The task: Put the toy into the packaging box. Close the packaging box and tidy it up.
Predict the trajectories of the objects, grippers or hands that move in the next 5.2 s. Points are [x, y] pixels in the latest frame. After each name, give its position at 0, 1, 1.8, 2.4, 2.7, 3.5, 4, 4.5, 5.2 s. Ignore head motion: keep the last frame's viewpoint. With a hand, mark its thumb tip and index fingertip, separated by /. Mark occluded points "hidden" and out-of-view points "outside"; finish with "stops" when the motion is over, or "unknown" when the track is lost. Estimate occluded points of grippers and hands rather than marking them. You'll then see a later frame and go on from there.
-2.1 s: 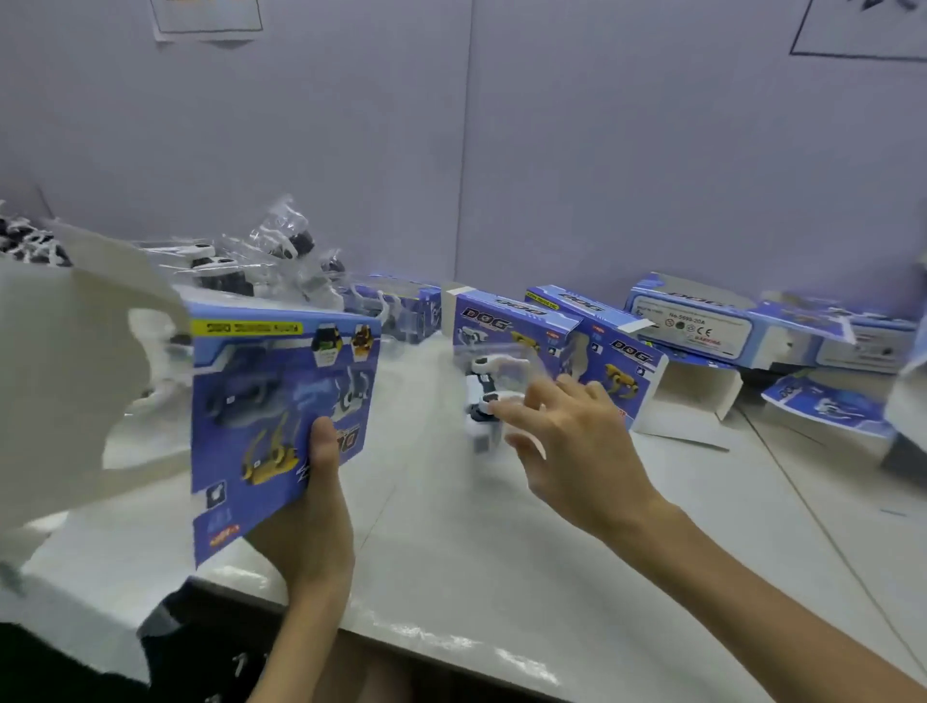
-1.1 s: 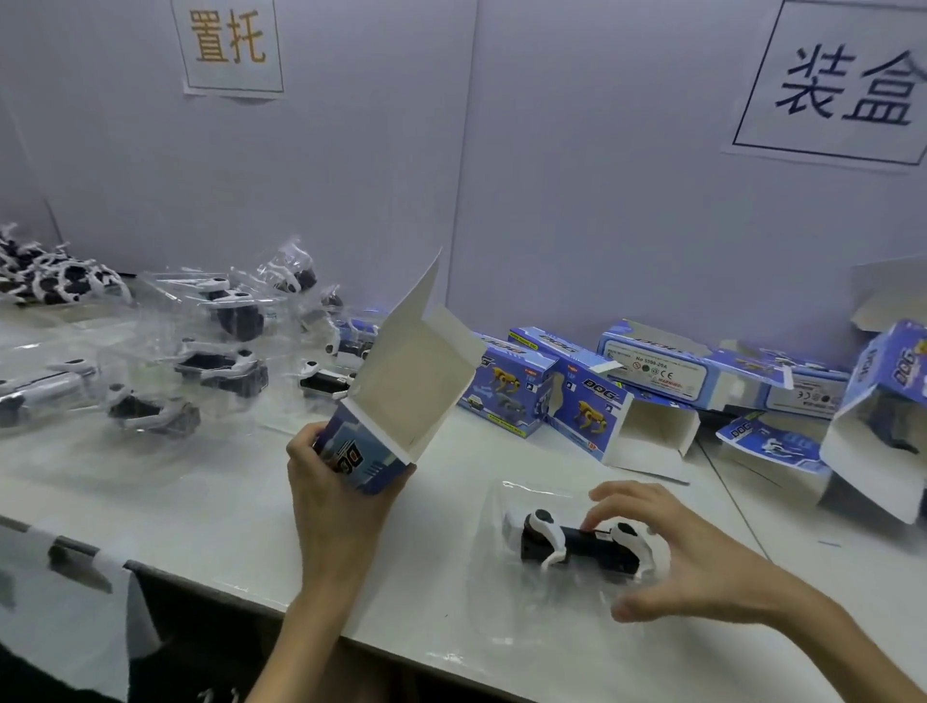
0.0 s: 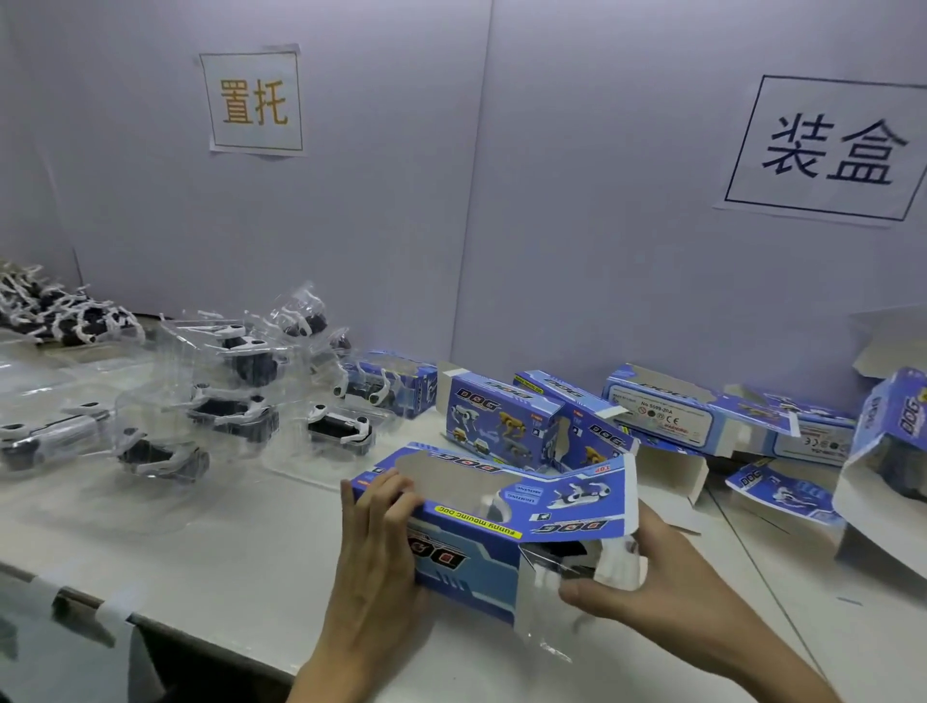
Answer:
blue DOG toy box: [471, 525] [432, 509] [428, 505] [447, 515] [482, 548] [481, 532] [586, 584] [588, 596] [598, 594]
robot dog toy in clear tray: [568, 562] [631, 595] [628, 578] [589, 570] [566, 595] [480, 458] [584, 499] [589, 505] hidden
left hand: [427, 566]/[423, 493] [397, 560]/[391, 480] [397, 557]/[383, 476] [411, 567]/[409, 480] [437, 598]/[450, 505] [474, 565]/[441, 503] [587, 618]/[535, 531] [583, 621]/[533, 530] [594, 542]/[544, 437]
right hand: [559, 593]/[564, 499] [604, 620]/[582, 591] [657, 611]/[665, 564] [629, 616]/[627, 545] [556, 640]/[569, 533] [623, 619]/[609, 612] [686, 600]/[675, 595] [565, 392]/[604, 442] [549, 477]/[571, 519]

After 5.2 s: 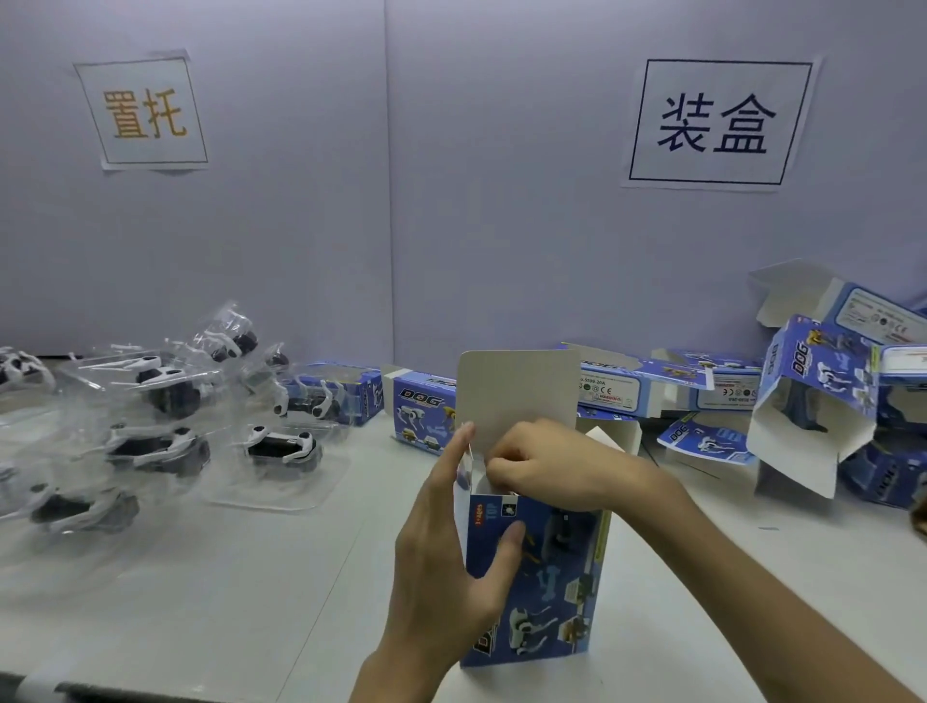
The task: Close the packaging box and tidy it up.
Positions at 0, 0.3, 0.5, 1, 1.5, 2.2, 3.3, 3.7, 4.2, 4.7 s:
blue DOG toy box: [533, 565] [536, 567] [536, 569] [540, 571] [542, 573] [545, 548] [538, 563] stops
left hand: [524, 517]/[468, 427] [524, 518]/[489, 448] [524, 494]/[511, 461] [579, 477]/[573, 458] [608, 503]/[588, 453] [594, 511]/[597, 463] [583, 496]/[600, 447] [560, 504]/[581, 476] [566, 556]/[570, 578] [549, 565]/[552, 573]
right hand: [483, 463]/[505, 500] [485, 452]/[516, 486] [500, 435]/[512, 471] [591, 459]/[598, 429] [607, 443]/[560, 452] [496, 274]/[492, 300] [458, 351]/[532, 378] [496, 443]/[458, 436] [507, 474]/[472, 452] [506, 470]/[470, 456]

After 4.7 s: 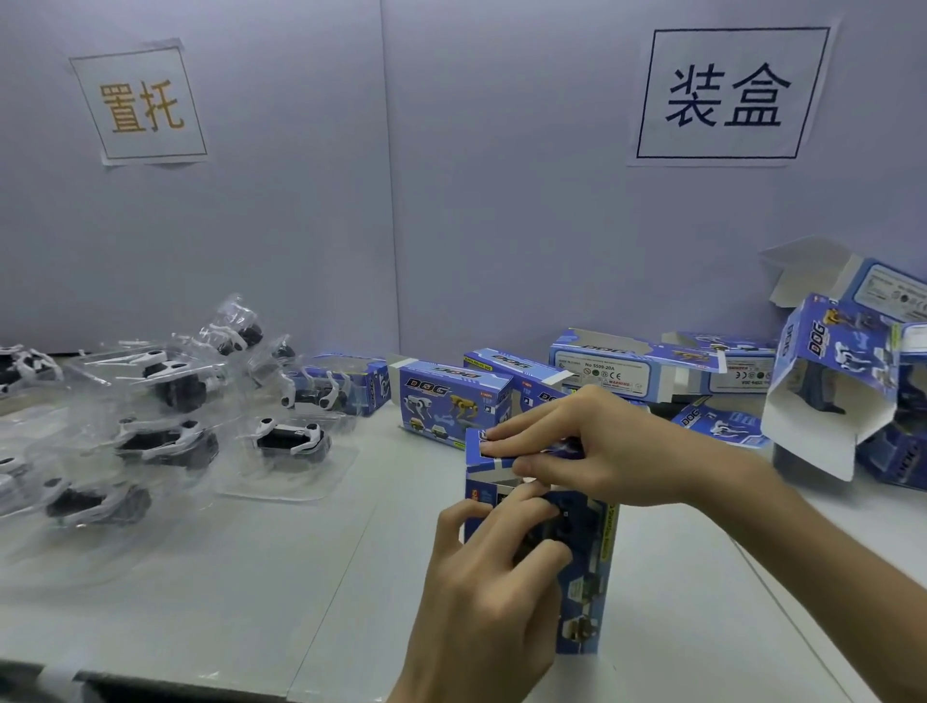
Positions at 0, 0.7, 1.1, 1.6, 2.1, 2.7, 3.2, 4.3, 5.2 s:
blue DOG toy box: [543, 548] [544, 536] [540, 538] [552, 544] [550, 542] [543, 542] [541, 542] [563, 508] outside
left hand: [559, 555]/[562, 562] [585, 595]/[602, 583] [587, 608]/[617, 592] [528, 513]/[546, 459] [535, 505]/[553, 478] [500, 483]/[498, 441] [484, 477]/[491, 445] [564, 511]/[514, 422] [573, 683]/[594, 572]
right hand: [513, 459]/[476, 446] [577, 452]/[569, 449] [588, 470]/[569, 454] [601, 486]/[574, 456] [594, 503]/[579, 467] [597, 489]/[582, 471] [598, 486]/[579, 471] [644, 473]/[627, 457] [900, 531]/[914, 513]

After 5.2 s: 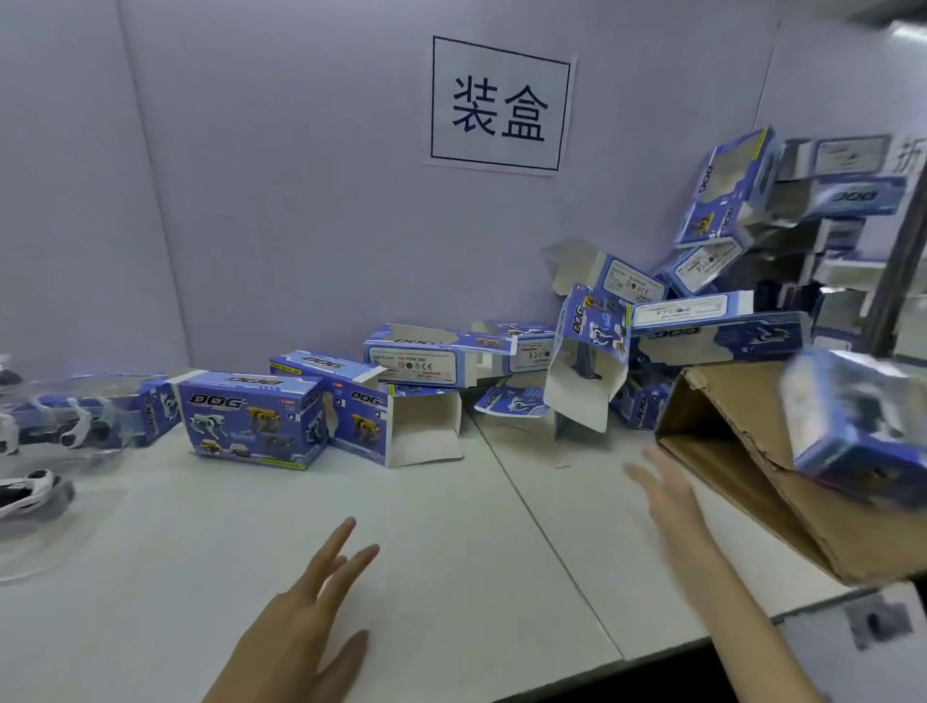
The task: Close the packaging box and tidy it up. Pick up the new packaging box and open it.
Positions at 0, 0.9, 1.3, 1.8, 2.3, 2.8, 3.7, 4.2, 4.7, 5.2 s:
blue DOG toy box: [589, 352] [576, 338] [436, 448] [347, 540] [259, 531] [261, 509] [297, 518] [243, 527] [135, 534] outside
robot dog toy in clear tray: [26, 496] [26, 496] [26, 496] [26, 496] [26, 496] [26, 496] [26, 496] [26, 496] [26, 496] [53, 492]
left hand: [372, 683]/[390, 565] [378, 647]/[387, 593] [392, 671]/[356, 527] [362, 638]/[272, 499] [325, 582]/[230, 520] [288, 569]/[214, 516] [344, 591]/[240, 519] [317, 579]/[201, 528] [255, 543]/[163, 522] outside
right hand: [624, 465]/[634, 449] [541, 383]/[544, 386] [468, 333]/[424, 357] [351, 338]/[366, 340] [245, 446]/[248, 409] [223, 586]/[210, 574] [382, 475]/[373, 482] [240, 503]/[220, 437] [200, 520]/[155, 469] [78, 558]/[103, 468]

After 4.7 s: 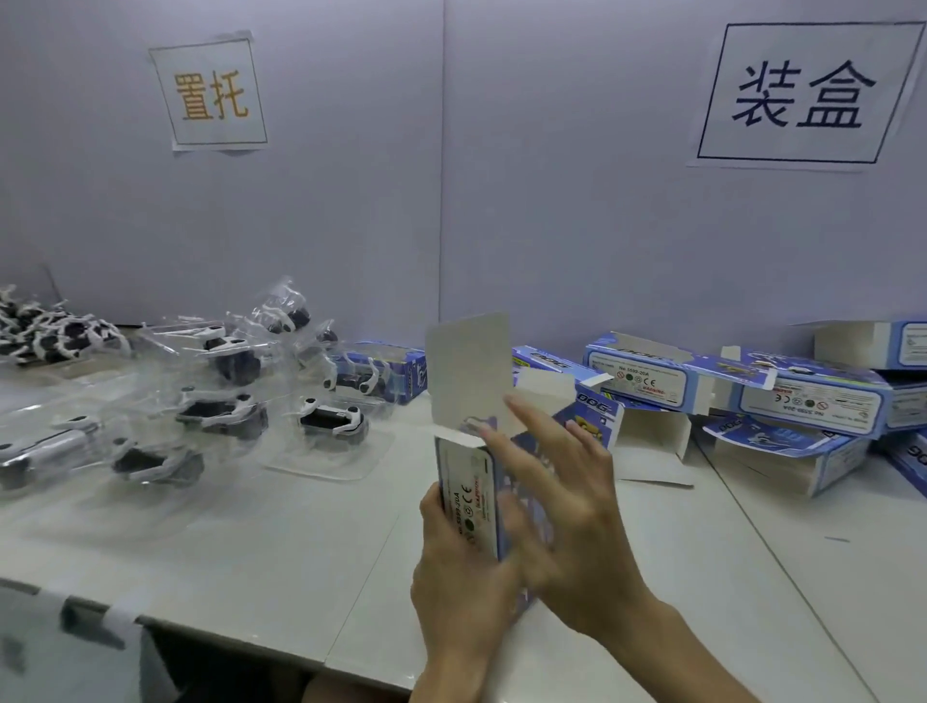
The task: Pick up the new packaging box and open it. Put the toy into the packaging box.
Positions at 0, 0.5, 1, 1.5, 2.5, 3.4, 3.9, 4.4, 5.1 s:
blue DOG toy box: [492, 478] [304, 421] [283, 410] [377, 420] [444, 461] [457, 429] [560, 529] [560, 543] [570, 548]
robot dog toy in clear tray: [333, 422] [355, 423] [378, 424] [546, 490] [582, 445] [440, 360] [550, 456] hidden hidden
left hand: [529, 513]/[453, 471] [342, 448]/[256, 442] [319, 441]/[241, 440] [405, 465]/[328, 440] [432, 520]/[414, 441] [477, 470]/[403, 418] [554, 560]/[492, 471] [555, 573]/[503, 481] [550, 473]/[543, 433]
right hand: [508, 481]/[481, 429] [379, 479]/[396, 416] [377, 458]/[400, 433] [566, 545]/[584, 488] [589, 482]/[630, 460] [637, 463]/[635, 451] [691, 403]/[671, 411] [503, 437]/[530, 467] [524, 438]/[525, 464]

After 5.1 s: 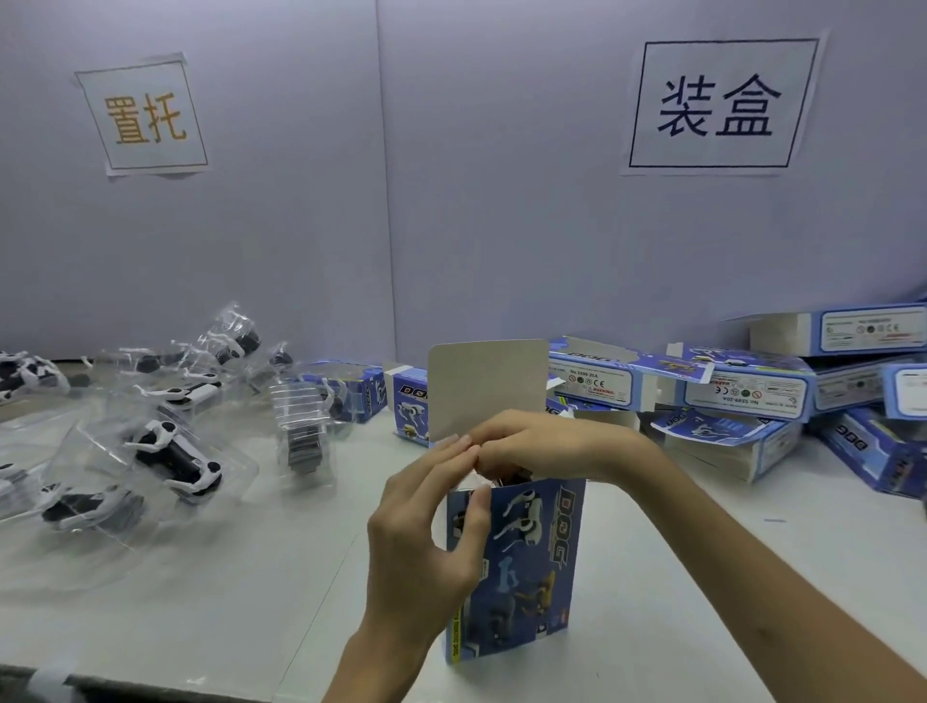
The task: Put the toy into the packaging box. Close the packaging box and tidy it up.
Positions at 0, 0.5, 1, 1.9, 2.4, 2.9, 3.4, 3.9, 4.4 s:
blue DOG toy box: [510, 558] [518, 544] [517, 547] [518, 546] [518, 546] [510, 542] [513, 544] [511, 541] [500, 537]
left hand: [484, 486]/[479, 446] [579, 487]/[529, 453] [576, 506]/[538, 452] [592, 504]/[571, 426] [575, 516]/[562, 447] [576, 519]/[558, 445] [583, 521]/[564, 440] [533, 489]/[564, 421] [513, 506]/[533, 465]
right hand: [464, 452]/[468, 478] [564, 408]/[576, 397] [574, 473]/[561, 413] [559, 452]/[562, 399] [458, 300]/[469, 351] [459, 350]/[487, 395] [443, 373]/[477, 401] [460, 382]/[460, 420] [484, 445]/[442, 427]

